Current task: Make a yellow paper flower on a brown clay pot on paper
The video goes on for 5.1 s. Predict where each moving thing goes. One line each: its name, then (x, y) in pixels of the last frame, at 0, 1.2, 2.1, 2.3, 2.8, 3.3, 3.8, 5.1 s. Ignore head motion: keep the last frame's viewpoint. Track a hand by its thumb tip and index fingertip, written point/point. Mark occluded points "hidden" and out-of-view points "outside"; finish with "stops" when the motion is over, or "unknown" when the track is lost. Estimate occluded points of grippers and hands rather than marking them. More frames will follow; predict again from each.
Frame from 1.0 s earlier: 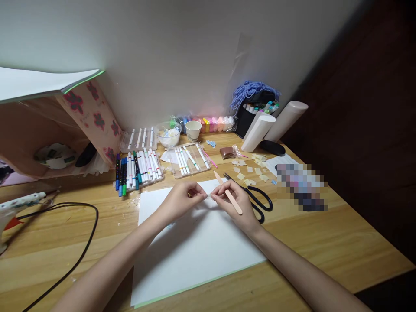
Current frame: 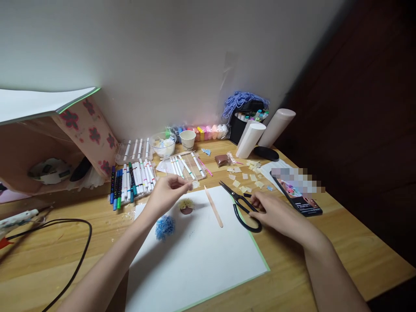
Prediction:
black-handled scissors: (238, 200) (237, 202) (238, 204) (237, 204) (237, 206) (233, 201) (248, 189) (237, 196)
pointed wooden stick: (214, 207) (214, 207) (214, 207) (214, 207) (214, 207) (214, 207) (214, 207) (210, 216)
small yellow paper piece: (196, 185) (224, 176) (225, 176) (225, 176) (222, 175) (217, 175) (222, 180) (188, 206)
left hand: (194, 185)/(190, 189) (223, 177)/(217, 181) (222, 176)/(218, 180) (223, 176)/(218, 181) (221, 176)/(216, 179) (217, 175)/(213, 179) (221, 180)/(217, 183) (188, 204)/(188, 205)
right hand: (251, 210)/(252, 206) (256, 211)/(227, 218) (257, 214)/(228, 218) (255, 215)/(228, 218) (245, 216)/(230, 219) (253, 187)/(228, 213) (237, 189)/(229, 195) (214, 207)/(216, 212)

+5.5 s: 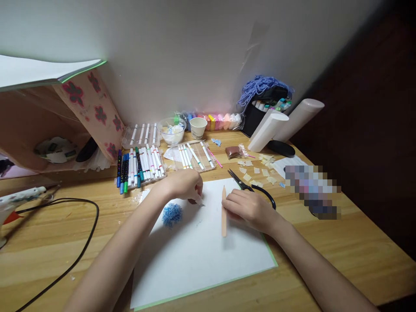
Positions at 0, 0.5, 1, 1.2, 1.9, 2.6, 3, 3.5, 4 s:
pointed wooden stick: (224, 211) (234, 205) (228, 210) (228, 209) (224, 208) (220, 208) (218, 205) (207, 187) (212, 186)
left hand: (204, 204)/(200, 201) (201, 202)/(202, 203) (200, 202)/(201, 201) (200, 202)/(199, 199) (195, 200)/(195, 198) (189, 187)/(188, 187) (177, 186)/(182, 186) stops
right hand: (227, 206)/(226, 211) (230, 201)/(227, 210) (222, 204)/(215, 209) (222, 203)/(216, 209) (218, 204)/(211, 209) (214, 203)/(208, 206) (213, 201)/(207, 204) (197, 182)/(202, 196) (201, 181)/(202, 193)

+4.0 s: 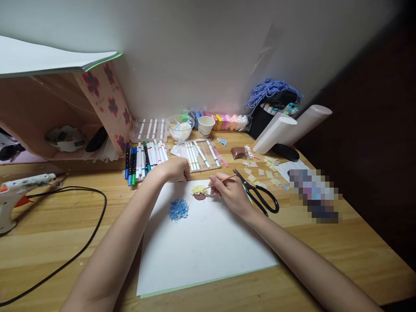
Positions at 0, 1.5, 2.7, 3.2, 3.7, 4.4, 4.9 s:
black-handled scissors: (252, 189) (252, 189) (252, 189) (252, 189) (252, 189) (249, 188) (258, 198)
pointed wooden stick: (220, 182) (283, 187) (273, 187) (276, 187) (268, 190) (229, 199) (229, 199)
small yellow paper piece: hidden (252, 174) (253, 185) (256, 185) (250, 169) (231, 160) (236, 159)
left hand: (182, 180)/(189, 182) (250, 169)/(247, 168) (255, 185)/(254, 174) (255, 183)/(256, 173) (255, 171)/(245, 176) (234, 162)/(226, 166) (242, 160)/(232, 166)
right hand: (210, 177)/(209, 189) (271, 183)/(277, 185) (257, 184)/(264, 184) (262, 183)/(269, 183) (254, 186)/(256, 187) (261, 203)/(262, 198) (280, 198)/(245, 207)

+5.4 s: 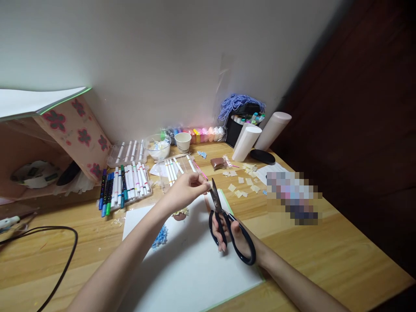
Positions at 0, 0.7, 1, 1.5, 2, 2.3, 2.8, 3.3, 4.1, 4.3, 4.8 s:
black-handled scissors: (222, 217) (221, 217) (221, 218) (222, 218) (230, 208) (228, 203) stops
pointed wooden stick: (211, 214) (211, 214) (211, 214) (211, 214) (211, 214) (211, 214) (211, 214) (211, 226) (208, 214) (206, 215) (210, 213)
small yellow paper piece: (211, 185) (211, 186) (211, 187) (210, 186) (206, 186) (186, 190) (168, 210) (170, 210) (184, 218) (183, 223) (178, 221)
left hand: (211, 185)/(207, 190) (212, 188)/(207, 190) (212, 188)/(207, 190) (211, 188)/(208, 190) (209, 188)/(204, 189) (190, 193)/(186, 194) (171, 207)/(172, 210) (173, 206)/(174, 211) (185, 215)/(185, 220) (185, 219)/(184, 224) (175, 217)/(175, 220)
right hand: (239, 223)/(216, 228) (241, 229)/(214, 230) (240, 229)/(214, 231) (230, 229)/(215, 230) (226, 212)/(227, 220) (228, 208)/(234, 206) (223, 203)/(223, 199) (208, 213)/(212, 218) (190, 215)/(196, 210) (187, 221)/(200, 217) (197, 209)/(199, 213)

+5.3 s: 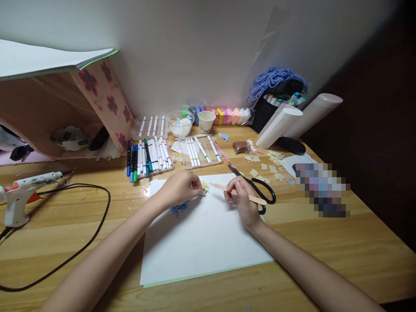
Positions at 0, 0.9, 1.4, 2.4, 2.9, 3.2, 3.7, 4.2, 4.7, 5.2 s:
pointed wooden stick: (239, 194) (227, 195) (226, 195) (215, 171) (288, 172) (292, 178) (288, 180) (293, 170) (287, 173) (287, 173)
left hand: (202, 191)/(199, 192) (200, 186)/(199, 189) (191, 165)/(185, 175) (188, 166)/(182, 176) (207, 163)/(203, 172) (254, 168)/(250, 169) (254, 166)/(251, 165) (259, 167)/(257, 166) (265, 174)/(269, 168) (272, 176)/(273, 162)
right hand: (234, 182)/(229, 192) (221, 186)/(218, 196) (220, 187)/(217, 196) (210, 156)/(212, 174) (281, 165)/(270, 171) (286, 168)/(276, 172) (277, 176)/(277, 178) (276, 171)/(281, 172) (270, 171)/(277, 172) (270, 172)/(278, 173)

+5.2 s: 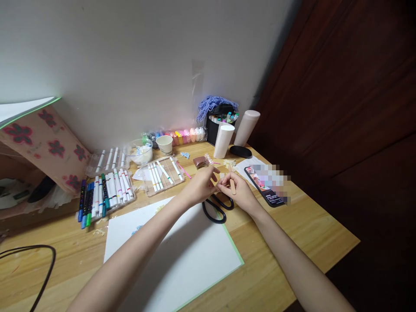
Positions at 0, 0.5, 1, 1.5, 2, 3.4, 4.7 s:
black-handled scissors: (212, 200) (212, 200) (207, 197) (211, 186) (213, 192) (208, 203) (216, 193)
pointed wooden stick: (232, 182) (236, 178) (224, 197) (224, 195) (215, 200) hidden (225, 190)
small yellow paper piece: (216, 184) (216, 182) (185, 176) (180, 171) (182, 168) (193, 176) (150, 210)
left hand: (221, 188)/(220, 175) (214, 183)/(211, 175) (185, 173)/(182, 166) (180, 173)/(177, 167) (184, 170)/(180, 164) (195, 179)/(191, 172) (151, 206)/(152, 208)
right hand: (218, 184)/(224, 184) (221, 181)/(228, 182) (214, 206)/(221, 201) (212, 199)/(220, 197) (215, 200)/(211, 197) (210, 215)/(209, 208) (215, 199)/(219, 196)

